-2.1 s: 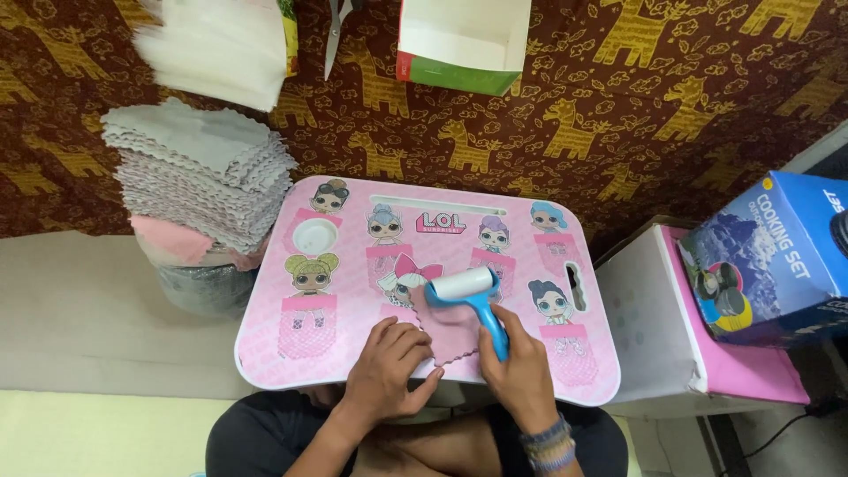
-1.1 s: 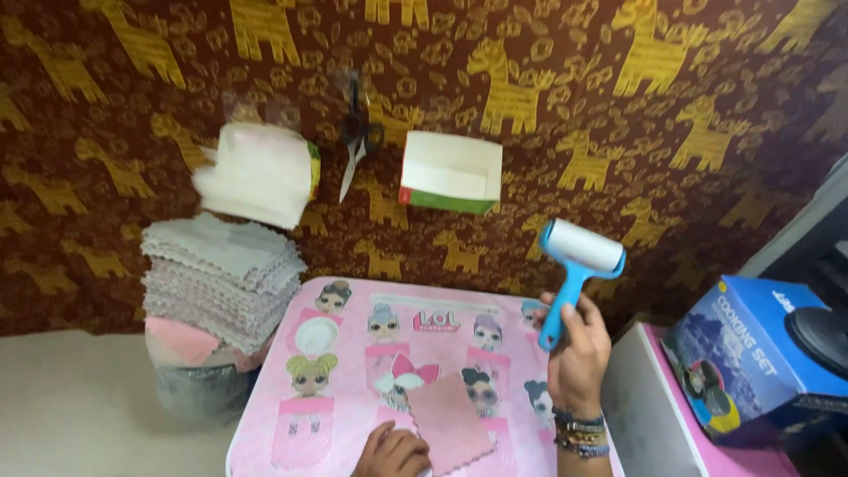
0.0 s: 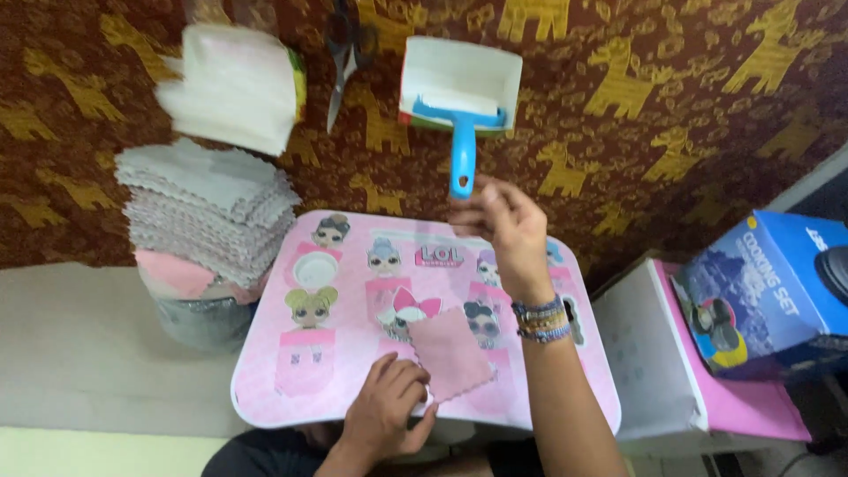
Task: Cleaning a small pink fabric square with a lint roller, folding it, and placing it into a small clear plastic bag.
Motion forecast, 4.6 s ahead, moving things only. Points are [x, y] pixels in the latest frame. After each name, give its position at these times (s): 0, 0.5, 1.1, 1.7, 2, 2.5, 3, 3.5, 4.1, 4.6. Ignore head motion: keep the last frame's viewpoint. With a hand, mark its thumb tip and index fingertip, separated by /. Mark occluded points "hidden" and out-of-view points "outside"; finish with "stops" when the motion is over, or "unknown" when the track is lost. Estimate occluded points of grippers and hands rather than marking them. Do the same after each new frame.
blue lint roller: [462, 126] [462, 126] [462, 126] [462, 126] [462, 126] [462, 126] [462, 126] [462, 126] [464, 119] [487, 306]
pink fabric square: [450, 352] [455, 369] [455, 376] [456, 369] [457, 368] [458, 368] [453, 359] [440, 329] [439, 338] [439, 338]
left hand: [436, 405]/[422, 397] [455, 430]/[440, 369] [428, 406]/[434, 384] [438, 375]/[430, 344] [435, 374]/[428, 348] [435, 372]/[432, 341] [444, 380]/[432, 366] [445, 379]/[430, 357] stops
right hand: [486, 192]/[474, 181] [472, 406]/[471, 353] [488, 408]/[477, 396] [483, 366]/[488, 368] [483, 365]/[487, 357] [482, 367]/[481, 358] [467, 332]/[457, 327] [441, 285]/[444, 275] [455, 161]/[450, 150] [510, 367]/[498, 332]

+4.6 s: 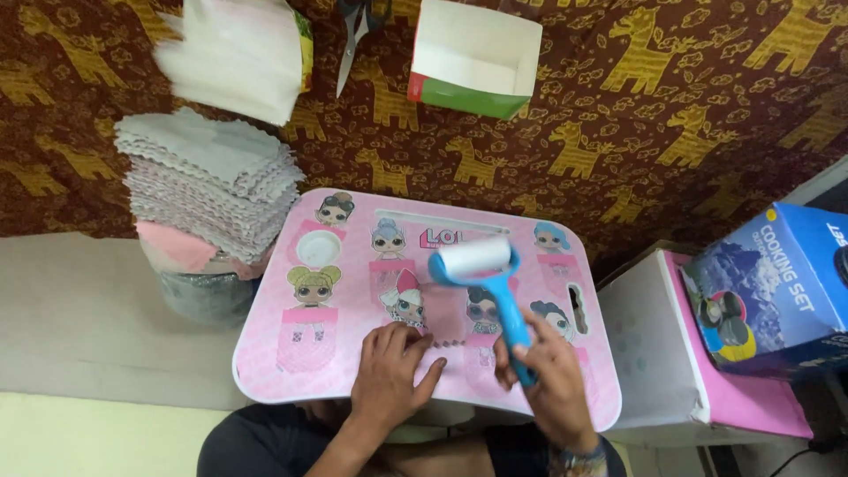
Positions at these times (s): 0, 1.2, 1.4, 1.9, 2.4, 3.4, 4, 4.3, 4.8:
blue lint roller: [493, 285] [485, 343] [477, 318] [471, 316] [483, 365] [467, 322] [486, 354] [467, 313] [462, 317]
left hand: [442, 359]/[429, 339] [429, 358]/[420, 331] [429, 359]/[422, 332] [427, 358]/[419, 330] stops
right hand: [515, 346]/[503, 311] [504, 394]/[494, 364] [494, 363]/[485, 341] [481, 361]/[474, 342] [497, 420]/[492, 391] [477, 370]/[472, 349] [503, 405]/[497, 380] [479, 353]/[474, 336] [469, 362]/[465, 344]

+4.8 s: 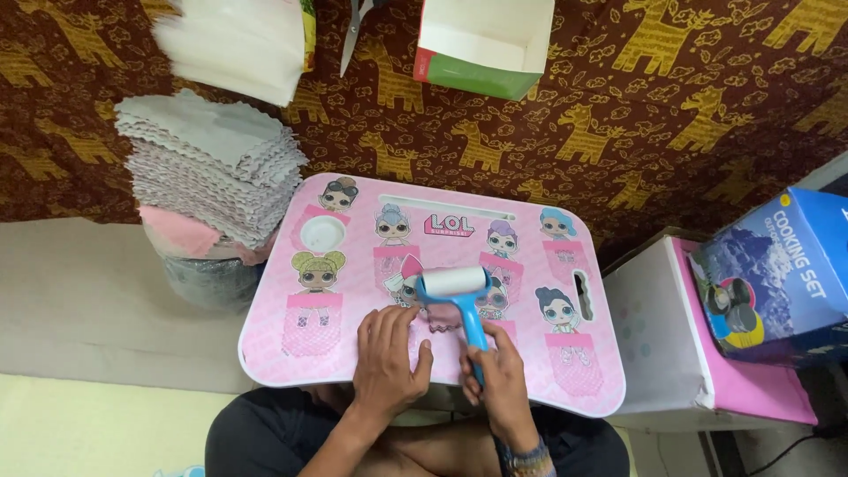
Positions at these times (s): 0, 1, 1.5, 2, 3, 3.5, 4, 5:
blue lint roller: [465, 302] [466, 300] [459, 301] [482, 347] [501, 52] [480, 65] [475, 79] [475, 79]
left hand: [424, 341]/[418, 311] [427, 341]/[424, 317] [423, 341]/[417, 309] [420, 341]/[427, 311] [431, 343]/[432, 320] [432, 344]/[432, 322] [432, 342]/[430, 323] [213, 16]/[210, 20]
right hand: [471, 347]/[468, 329] [477, 342]/[474, 326] [468, 345]/[467, 329] [503, 397]/[495, 373] [497, 107]/[498, 81] [482, 110]/[477, 86] [509, 137]/[501, 118] [553, 325]/[550, 310]

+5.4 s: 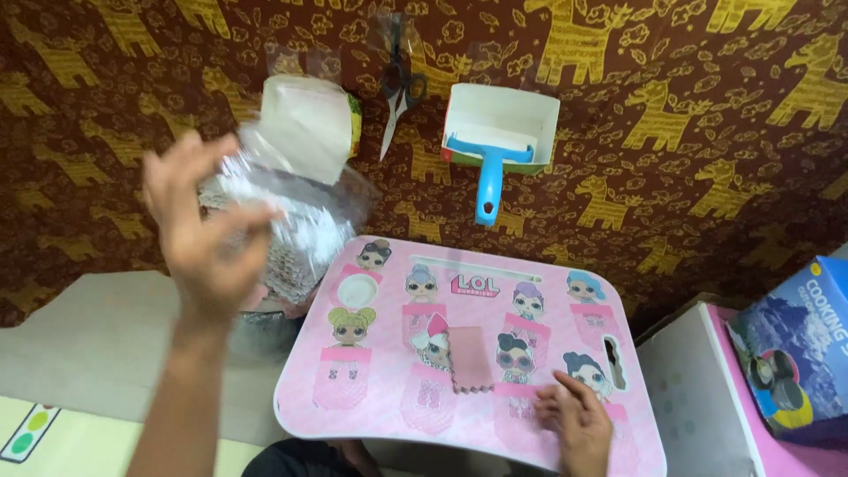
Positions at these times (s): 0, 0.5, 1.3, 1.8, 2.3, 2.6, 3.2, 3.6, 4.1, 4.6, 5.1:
pink fabric square: [469, 359] [469, 359] [469, 375] [514, 417] [486, 365] [490, 368] [518, 364] [490, 400] [490, 373] [570, 363] [560, 353]
small clear plastic bag: [294, 199] [429, 377] [428, 356] [445, 363] [452, 356] [453, 358] [461, 367] [457, 371] [461, 356] [473, 349] [473, 348]
left hand: [263, 201]/[267, 212] [388, 382]/[397, 387] [398, 363]/[384, 328] [429, 363]/[423, 313] [439, 368]/[428, 326] [445, 367]/[444, 363] [430, 354]/[434, 357] [446, 390]/[451, 388] [398, 349]/[436, 345] [440, 368]/[434, 361] [439, 362]/[441, 353]
right hand: [560, 392]/[555, 375] [477, 382]/[502, 332] [410, 416]/[442, 348] [530, 413]/[533, 393] [501, 360]/[492, 357] [503, 363]/[498, 360] [532, 360]/[527, 349] [546, 357]/[490, 387] [502, 369]/[498, 362] [571, 376]/[597, 363] [557, 362]/[602, 349]

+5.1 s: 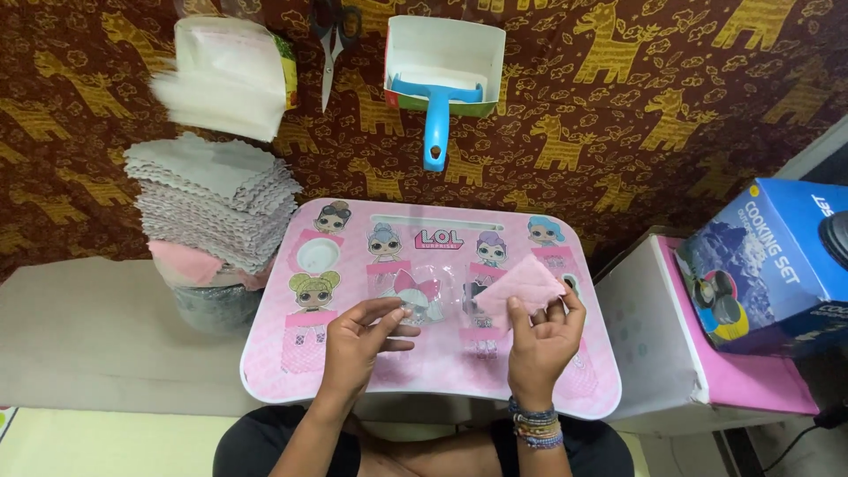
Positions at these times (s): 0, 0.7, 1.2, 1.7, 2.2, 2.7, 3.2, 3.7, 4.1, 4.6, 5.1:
pink fabric square: [519, 293] [477, 304] [467, 316] [453, 319] [443, 322] [445, 321] [433, 323] [417, 332] [416, 335] stops
small clear plastic bag: [435, 297] [435, 307] [433, 312] [426, 321] [417, 329] [421, 327] [421, 326] [427, 324] [426, 330] [429, 333] [432, 336]
left hand: [401, 313]/[403, 304] [402, 313]/[405, 302] [401, 316]/[409, 297] [400, 320]/[415, 296] [399, 320]/[414, 296] [397, 320]/[410, 299] [405, 324]/[415, 303] [411, 326]/[421, 306] [417, 329]/[434, 309] [420, 334]/[430, 313] [422, 338]/[435, 320]
right hand: [516, 301]/[557, 285] [485, 307]/[510, 276] [479, 311]/[494, 293] [463, 312]/[470, 309] [460, 311]/[458, 312] [461, 320]/[467, 312] [456, 313]/[453, 312] [453, 315]/[455, 313] [441, 334]/[440, 334] [439, 339]/[435, 330] [438, 343]/[433, 335]

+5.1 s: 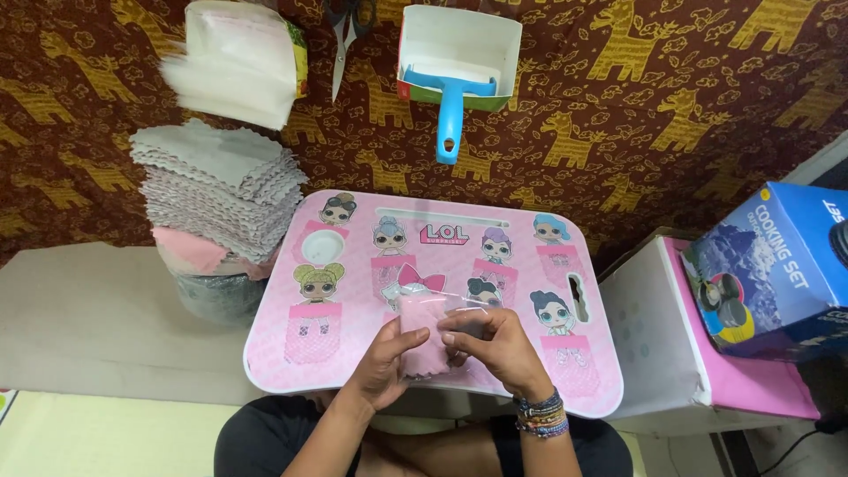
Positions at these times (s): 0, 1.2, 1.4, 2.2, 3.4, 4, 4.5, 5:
pink fabric square: [424, 335] [428, 312] [437, 316] [440, 321] [443, 331] [441, 334] stops
small clear plastic bag: [437, 330] [436, 296] [439, 293] [441, 295] [444, 310] [441, 321] [439, 334] [434, 341]
left hand: [428, 332]/[440, 314] [401, 303]/[428, 282] [411, 307]/[414, 301] [417, 301]/[421, 290] [415, 311]/[421, 302] [413, 314]/[422, 304] [407, 313]/[413, 313] [397, 314]/[400, 320]
right hand: [443, 337]/[438, 330] [467, 317]/[468, 312] [473, 309]/[473, 290] [476, 307]/[475, 294] [474, 317]/[468, 305] [478, 317]/[468, 307] [481, 322]/[469, 318] [497, 356]/[473, 336]

